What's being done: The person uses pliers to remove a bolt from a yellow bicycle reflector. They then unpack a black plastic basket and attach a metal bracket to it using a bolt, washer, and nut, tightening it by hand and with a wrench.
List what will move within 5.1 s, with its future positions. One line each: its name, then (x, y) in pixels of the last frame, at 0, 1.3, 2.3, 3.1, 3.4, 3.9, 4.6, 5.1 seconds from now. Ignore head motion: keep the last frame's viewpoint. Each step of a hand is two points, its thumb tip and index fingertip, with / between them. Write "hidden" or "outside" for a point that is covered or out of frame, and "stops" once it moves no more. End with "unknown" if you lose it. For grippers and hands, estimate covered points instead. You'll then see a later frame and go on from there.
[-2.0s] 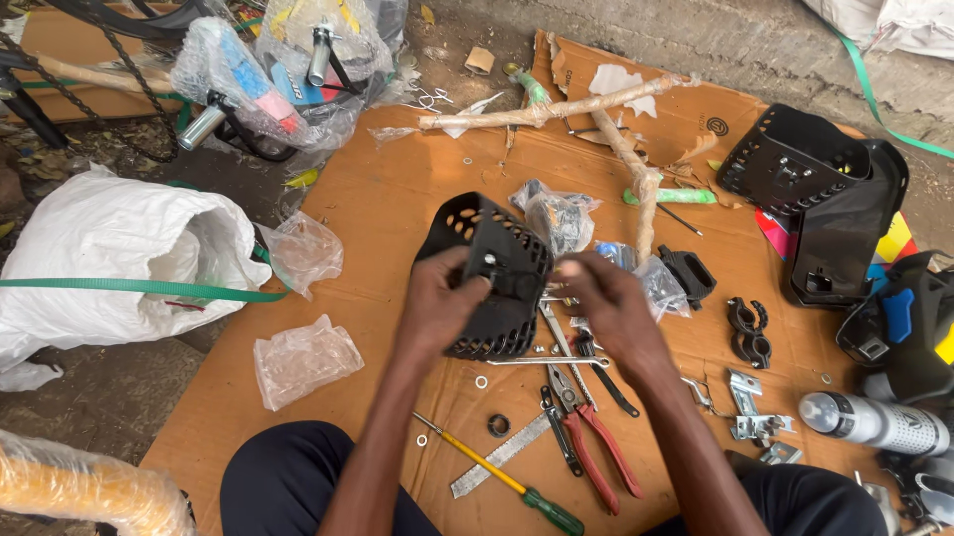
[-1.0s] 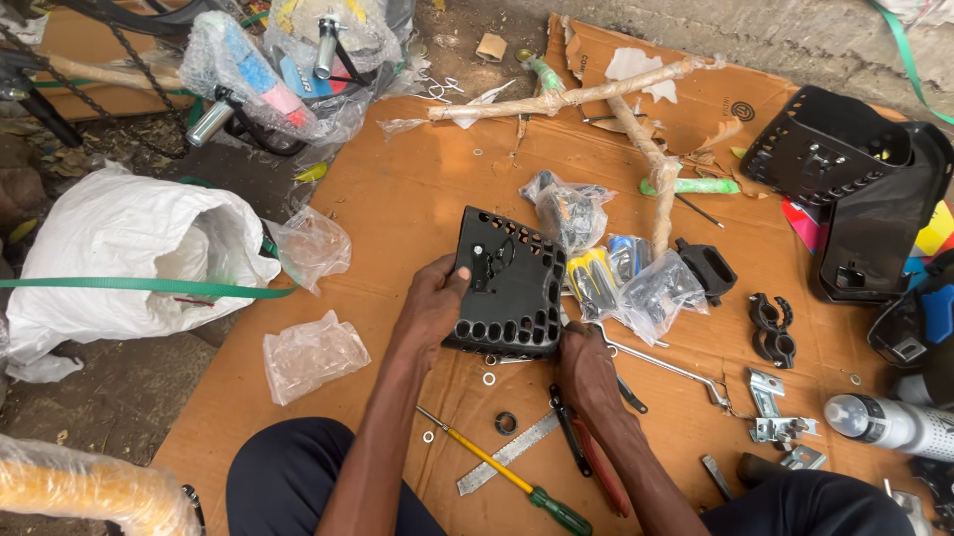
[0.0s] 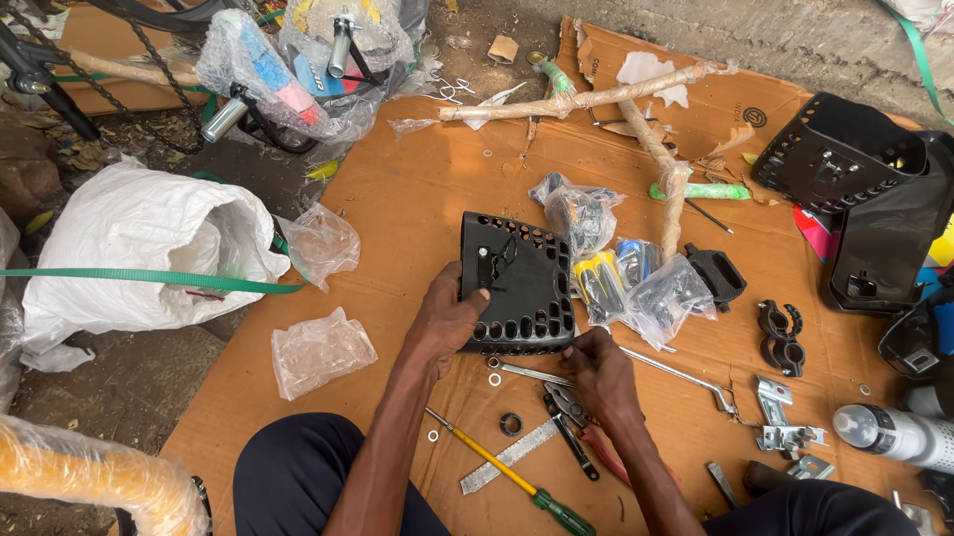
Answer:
black perforated plastic basket with bracket: (516, 286) (509, 284) (502, 285) (492, 286) stops
small silver bolt: hidden (565, 319) (436, 275) hidden hidden hidden (487, 296) (491, 295)
left hand: (488, 291)/(491, 278) (567, 315)/(562, 346) (434, 272)/(450, 278) (481, 297)/(491, 298) (459, 272)/(484, 292) (473, 269)/(485, 303) (478, 279)/(488, 296) (484, 275)/(481, 273)
right hand: (572, 351)/(572, 351) (579, 333)/(566, 311) (510, 254)/(532, 242) (500, 258)/(501, 242) (499, 262)/(500, 245) (498, 258)/(495, 248) (505, 262)/(506, 251) (552, 266)/(551, 248)

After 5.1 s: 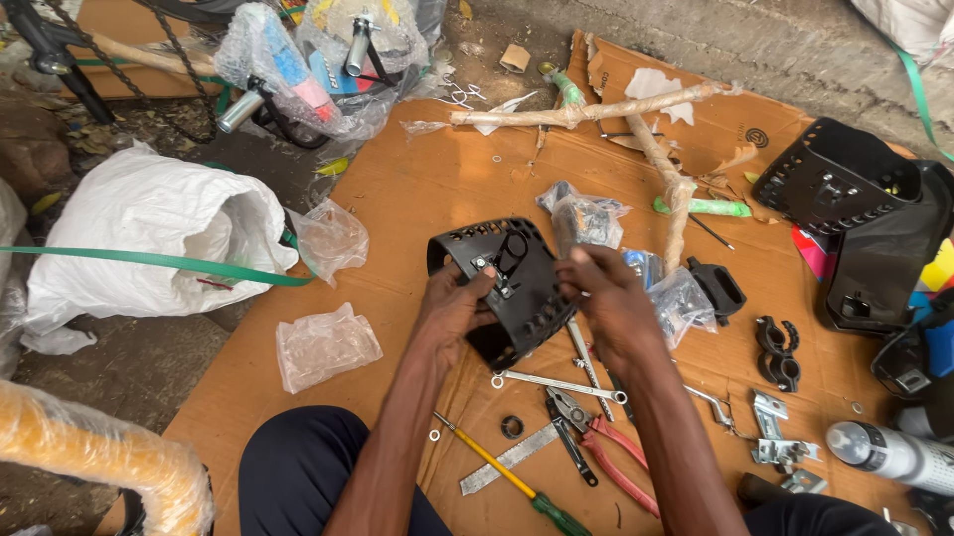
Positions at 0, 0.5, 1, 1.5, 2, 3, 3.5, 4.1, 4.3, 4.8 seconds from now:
small silver bolt: (505, 292) (529, 293) (528, 295) (529, 299) (531, 299) hidden hidden (531, 298) (513, 323) (513, 329)
left hand: (500, 272)/(496, 270) (513, 283)/(517, 283) (515, 284)/(513, 285) (521, 289)/(514, 287) (525, 290)/(523, 287) (527, 289)/(528, 287) (523, 286)/(523, 285) (518, 268)/(520, 268) (520, 258)/(510, 301) (514, 249)/(496, 297)
right hand: (569, 265)/(567, 248) (567, 299)/(562, 286) (537, 300)/(534, 288) (538, 306)/(537, 298) (535, 308)/(540, 301) (535, 308)/(548, 307) (536, 306)/(545, 309) (547, 295)/(556, 286) (560, 289)/(559, 297) (549, 298)/(535, 324)

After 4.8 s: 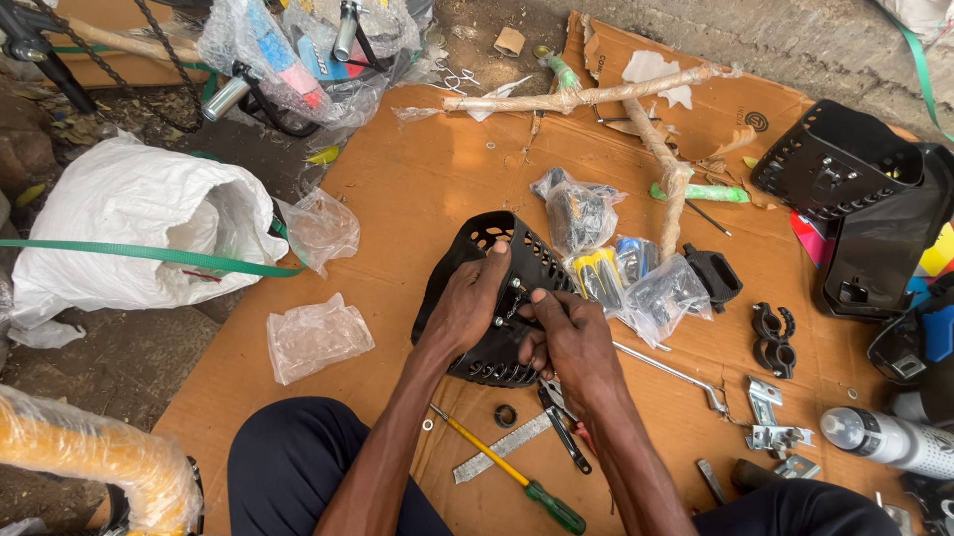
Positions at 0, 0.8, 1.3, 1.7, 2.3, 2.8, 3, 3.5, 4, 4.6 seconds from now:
silver ring wrench: (540, 368) (540, 368) (531, 380) (600, 321) (600, 200) (567, 301) (610, 204) (567, 309) (553, 317) (563, 293)
small silver bolt: (498, 322) (482, 308) (473, 300) hidden hidden hidden hidden hidden hidden hidden
left hand: (498, 240)/(481, 290) (499, 262)/(502, 269) (493, 246)/(468, 294) (514, 311)/(499, 303) (515, 315)/(500, 309) (512, 312)/(514, 297) (514, 313)/(504, 304) (515, 315)/(503, 310) (517, 314)/(510, 299) (520, 316)/(515, 308)
right hand: (534, 290)/(521, 317) (622, 351)/(618, 344) (554, 392)/(535, 372) (610, 332)/(600, 311) (574, 289)/(555, 276) (568, 308)/(567, 299) (573, 289)/(558, 276) (561, 311)/(558, 308) (543, 314)/(537, 320) (554, 286)/(555, 282)

